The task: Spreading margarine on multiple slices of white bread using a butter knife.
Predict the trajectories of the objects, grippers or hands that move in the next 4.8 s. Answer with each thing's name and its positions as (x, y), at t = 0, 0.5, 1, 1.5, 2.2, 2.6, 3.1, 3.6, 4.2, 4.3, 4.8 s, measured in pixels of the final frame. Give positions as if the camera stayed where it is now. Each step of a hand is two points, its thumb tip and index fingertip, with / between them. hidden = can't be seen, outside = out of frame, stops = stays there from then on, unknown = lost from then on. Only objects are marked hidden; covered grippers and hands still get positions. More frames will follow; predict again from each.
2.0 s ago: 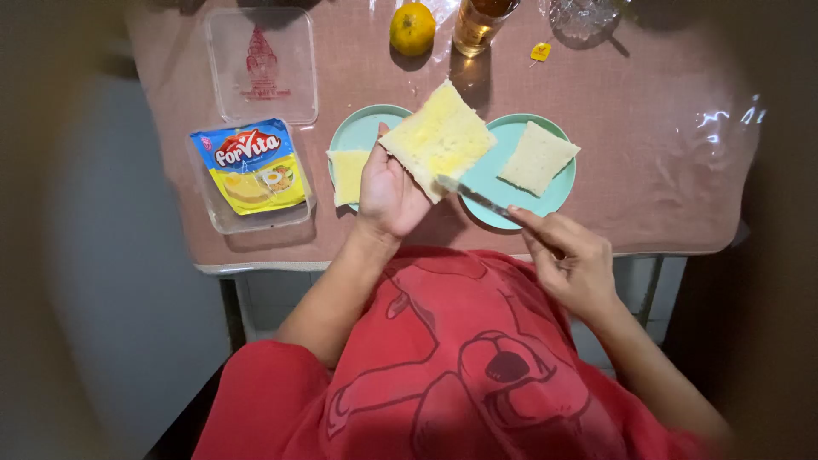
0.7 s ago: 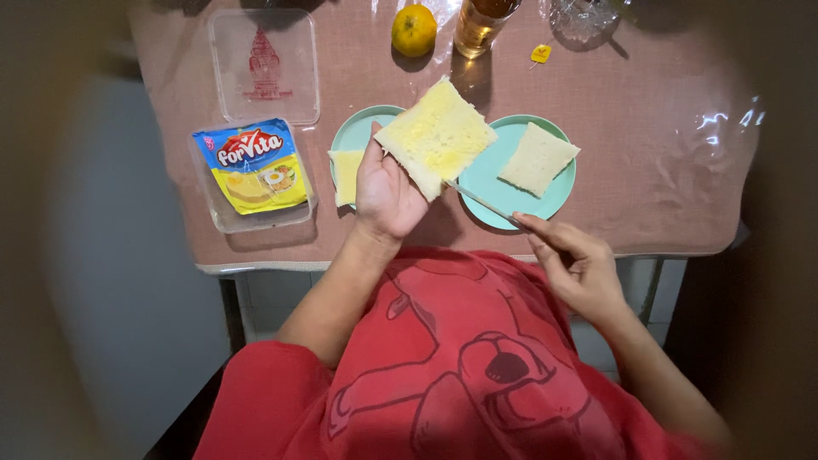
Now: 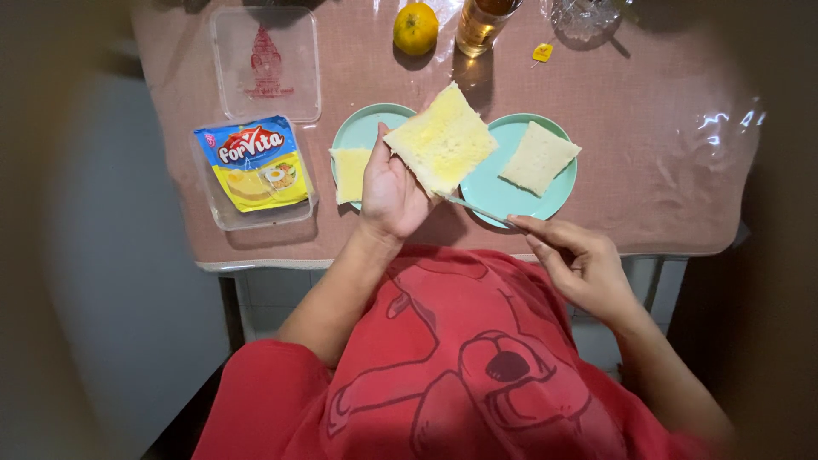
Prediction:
metal butter knife: (496, 217) (498, 206) (508, 212) (496, 201) (508, 200) (490, 206) (502, 168) (485, 209) (478, 180) (468, 186) (486, 159)
left hand: (382, 121)/(440, 99) (382, 120)/(437, 102) (386, 122)/(447, 110) (385, 121)/(453, 107) (384, 121)/(449, 108) (380, 124)/(447, 109) (388, 123)/(454, 108) (387, 123)/(451, 104) (401, 122)/(457, 100) (397, 121)/(454, 97) (405, 124)/(456, 99)
right hand: (535, 242)/(516, 216) (533, 236)/(515, 207) (552, 244)/(527, 216) (536, 237)/(515, 206) (541, 231)/(528, 199) (531, 237)/(508, 206) (531, 210)/(523, 177) (517, 237)/(499, 208) (508, 216)/(497, 184) (501, 227)/(487, 195) (514, 207)/(504, 169)

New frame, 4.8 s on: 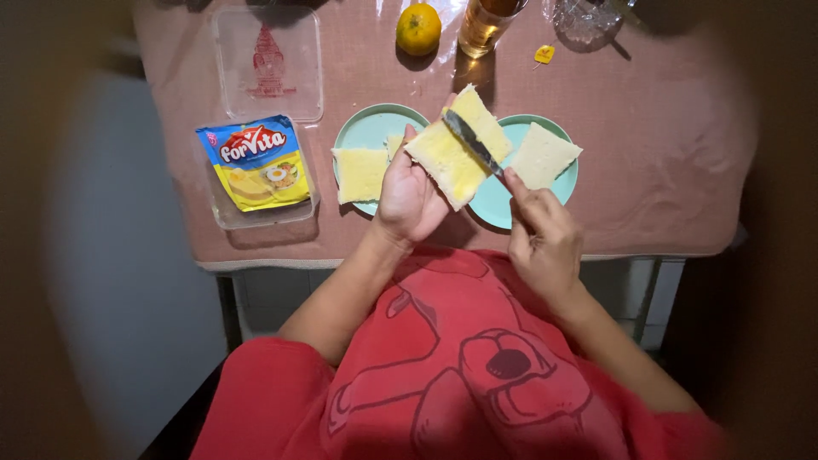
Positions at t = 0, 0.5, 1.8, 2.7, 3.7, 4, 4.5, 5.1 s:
slice of white bread with margarine: (459, 146) (451, 146) (448, 144) (442, 135) (423, 135) (432, 134) (421, 131) (421, 126)
metal butter knife: (489, 160) (478, 189) (459, 184) (470, 198) (487, 214) (478, 196) (480, 221) (483, 222)
left hand: (408, 124)/(459, 99) (397, 125)/(449, 103) (397, 126)/(451, 111) (390, 120)/(445, 104) (369, 120)/(424, 103) (376, 117)/(437, 102) (363, 115)/(421, 98) (361, 114)/(421, 96)
right hand: (516, 208)/(508, 170) (512, 225)/(497, 195) (501, 231)/(478, 191) (514, 238)/(495, 204) (534, 247)/(508, 217) (524, 233)/(500, 199) (526, 248)/(506, 223) (518, 242)/(502, 228)

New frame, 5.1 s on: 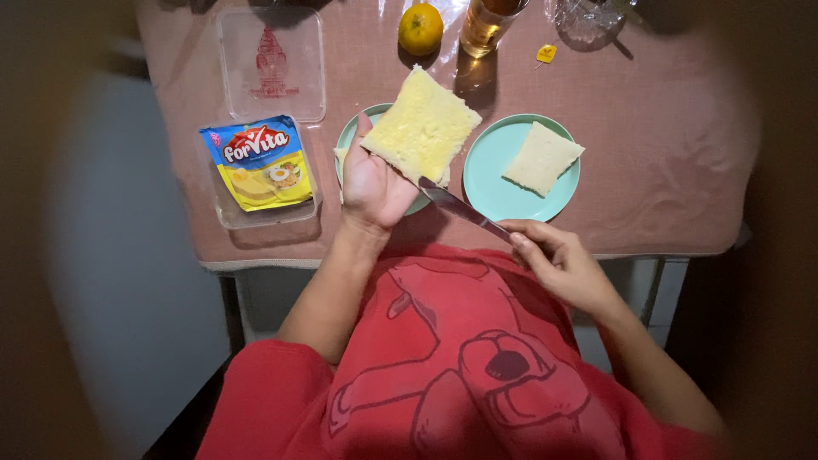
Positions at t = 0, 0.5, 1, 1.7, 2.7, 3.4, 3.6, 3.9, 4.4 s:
slice of white bread with margarine: (421, 126) (432, 149) (432, 157) (434, 162) (453, 166) (450, 166) (462, 158) (454, 153) (465, 166)
metal butter knife: (483, 221) (500, 171) (506, 186) (516, 196) (489, 181) (485, 193) (493, 178) (483, 192) (493, 177)
left hand: (360, 115)/(420, 97) (345, 106)/(446, 111) (353, 104)/(447, 121) (363, 102)/(450, 124) (389, 102)/(468, 128) (410, 120)/(460, 134) (403, 115)/(465, 129) (409, 116)/(462, 123) (422, 128)/(473, 140)
right hand: (518, 241)/(502, 228) (536, 204)/(525, 179) (540, 210)/(529, 188) (552, 221)/(539, 195) (523, 207)/(509, 181) (523, 217)/(506, 194) (523, 204)/(511, 179) (522, 219)/(503, 193) (527, 207)/(513, 181)

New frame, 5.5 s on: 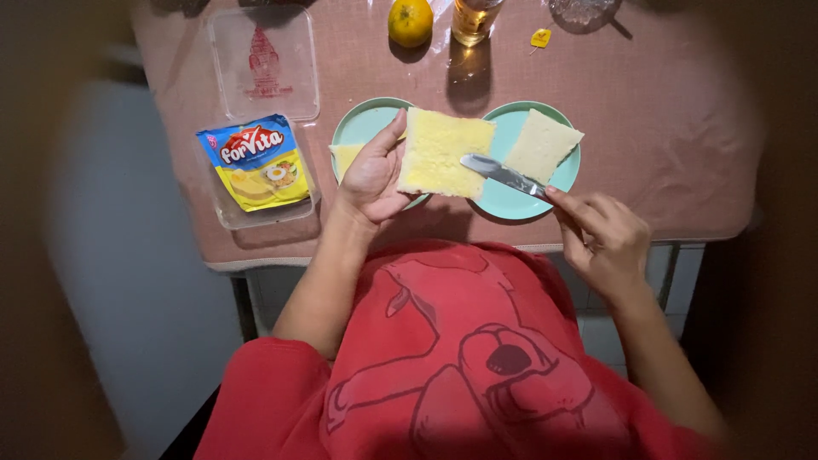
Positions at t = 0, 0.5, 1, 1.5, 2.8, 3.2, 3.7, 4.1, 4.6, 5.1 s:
slice of white bread with margarine: (446, 153) (451, 154) (469, 156) (482, 157) (479, 138) stops
metal butter knife: (527, 185) (538, 181) (544, 157) (525, 151) (511, 154) (445, 150) (360, 146) (322, 131) (303, 108) (306, 114)
blue and yellow ForVita margarine pouch: (256, 164) (256, 164) (256, 164) (256, 164) (256, 164) (256, 164) (256, 164) (256, 164) (277, 161) (283, 162)
left hand: (398, 114)/(449, 118) (405, 117)/(449, 119) (436, 127)/(463, 126) (464, 134)/(472, 126) (458, 153)/(461, 112) (382, 158)/(373, 119) (279, 160)/(244, 126) (259, 165)/(220, 132) (245, 149)/(240, 134) (280, 170)/(259, 135)
right hand: (560, 212)/(550, 188) (572, 209)/(565, 187) (549, 194)/(547, 186) (519, 180)/(523, 180) (523, 189)/(515, 189) (462, 183)/(458, 190) (379, 172)/(384, 178) (341, 162)/(347, 167) (311, 147)/(327, 142) (314, 152)/(326, 145)

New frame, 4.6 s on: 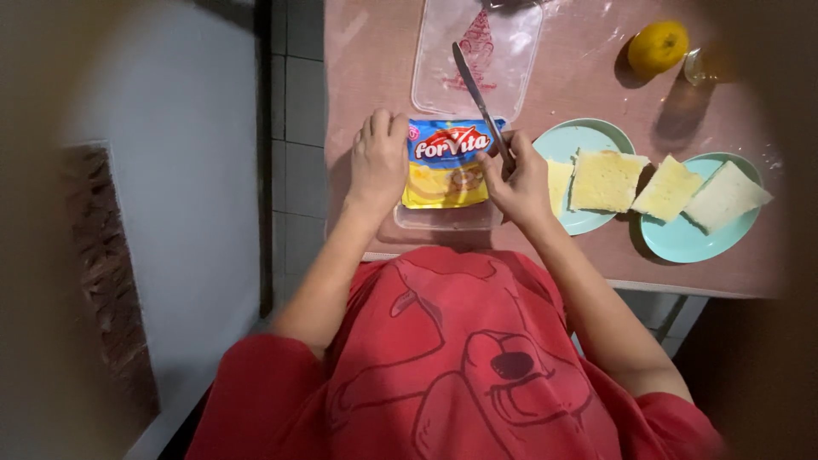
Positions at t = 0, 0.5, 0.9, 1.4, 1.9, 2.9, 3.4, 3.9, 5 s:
metal butter knife: (484, 112) (481, 118) (484, 113) (509, 92) (489, 97) (473, 114) (486, 109) (493, 126) (533, 212)
blue and yellow ForVita margarine pouch: (446, 164) (448, 165) (447, 164) (450, 162) (450, 160) (449, 161) (451, 164) (463, 175) (467, 200)
left hand: (401, 139)/(403, 121) (428, 168)/(424, 128) (429, 178)/(435, 121) (427, 176)/(415, 124) (426, 175)/(415, 126) (427, 173)/(418, 125) (431, 167)/(424, 123) (444, 171)/(441, 124) (441, 200)/(453, 180)
right hand: (481, 155)/(498, 154) (477, 159)/(493, 156) (481, 155)/(497, 153) (501, 137)/(518, 128) (494, 128)/(501, 112) (497, 135)/(492, 121) (494, 141)/(497, 141) (497, 166)/(500, 169) (579, 233)/(574, 217)

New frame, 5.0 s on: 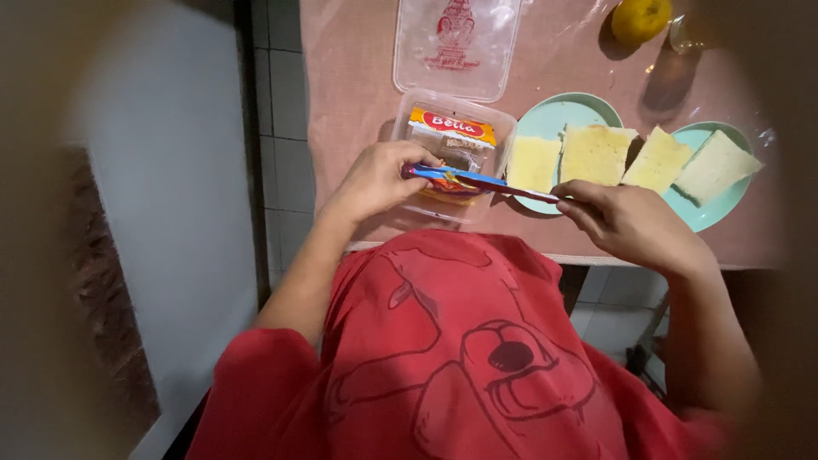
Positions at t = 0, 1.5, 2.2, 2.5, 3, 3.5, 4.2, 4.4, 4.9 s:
metal butter knife: (518, 192) (497, 180) (506, 181) (514, 179) (496, 154) (498, 141) (562, 162) (604, 170) (703, 186)
blue and yellow ForVita margarine pouch: (450, 183) (447, 177) (450, 179) (446, 177) (445, 167) (441, 158) (395, 143) stops
left hand: (424, 185)/(435, 162) (425, 177)/(432, 154) (424, 179)/(435, 159) (422, 179)/(434, 158) (426, 158)/(425, 134) (428, 144)/(420, 117) (510, 157)/(522, 117) (567, 166)/(580, 133) (696, 198)/(717, 167)
right hand: (565, 210)/(560, 195) (525, 191)/(524, 183) (535, 189)/(530, 181) (543, 187)/(535, 182) (514, 169)/(505, 169) (512, 159)/(499, 160) (579, 185)/(560, 179) (622, 194)/(601, 188) (714, 210)/(698, 201)

